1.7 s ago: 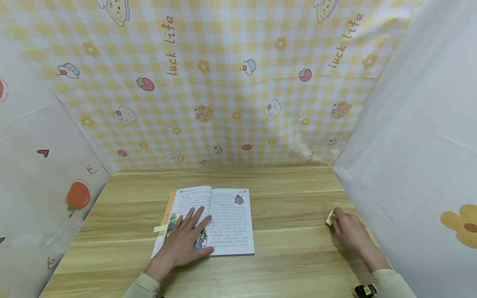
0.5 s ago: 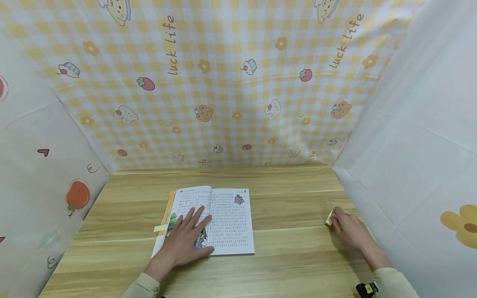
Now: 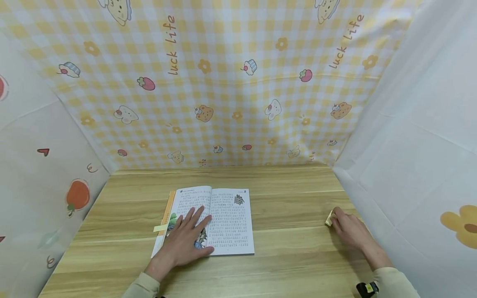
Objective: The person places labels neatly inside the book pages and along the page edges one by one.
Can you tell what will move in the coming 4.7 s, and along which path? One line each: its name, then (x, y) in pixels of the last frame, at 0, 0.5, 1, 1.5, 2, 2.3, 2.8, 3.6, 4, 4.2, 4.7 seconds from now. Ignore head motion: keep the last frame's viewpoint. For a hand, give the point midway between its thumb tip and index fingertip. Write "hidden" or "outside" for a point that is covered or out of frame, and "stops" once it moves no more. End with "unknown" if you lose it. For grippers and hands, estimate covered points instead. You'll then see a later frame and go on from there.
yellow sticky label: (329, 217) (329, 217) (329, 217) (328, 218) (327, 219) (328, 220) (325, 219) (319, 219) (313, 217) (310, 217) (305, 215)
right hand: (332, 222) (331, 222) (331, 221) (331, 220) (330, 222) (326, 219) (323, 218) (316, 219) (309, 217) (305, 217) (299, 218)

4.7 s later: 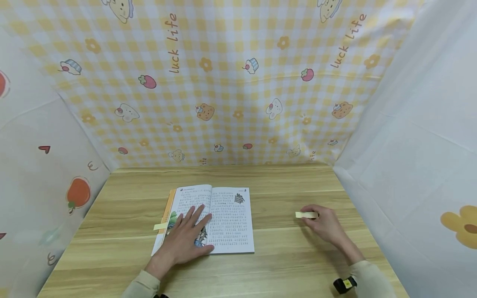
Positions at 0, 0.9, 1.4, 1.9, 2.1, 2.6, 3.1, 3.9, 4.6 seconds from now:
yellow sticky label: (306, 214) (292, 211) (283, 208) (276, 207) (273, 207) (268, 206) (263, 206) (255, 207) (252, 208)
right hand: (299, 217) (285, 213) (276, 211) (269, 210) (266, 210) (261, 209) (256, 209) (249, 210) (246, 211)

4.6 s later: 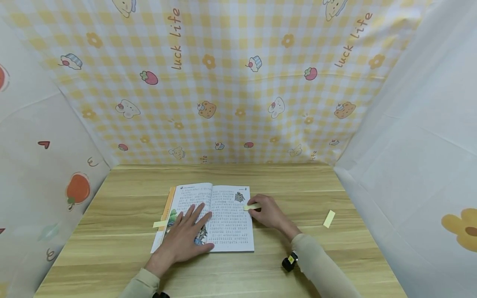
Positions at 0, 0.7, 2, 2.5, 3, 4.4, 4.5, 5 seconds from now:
right hand: (246, 210) (245, 210) (245, 210) (245, 210) (246, 210) (247, 215) (246, 215) (243, 219)

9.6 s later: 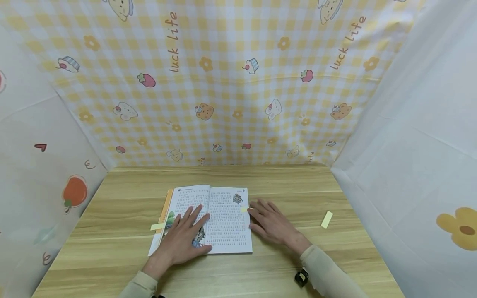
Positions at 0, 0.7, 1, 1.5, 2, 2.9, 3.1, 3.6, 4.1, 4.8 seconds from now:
right hand: (246, 219) (250, 224) (248, 229) (242, 239) (240, 244) (241, 245) stops

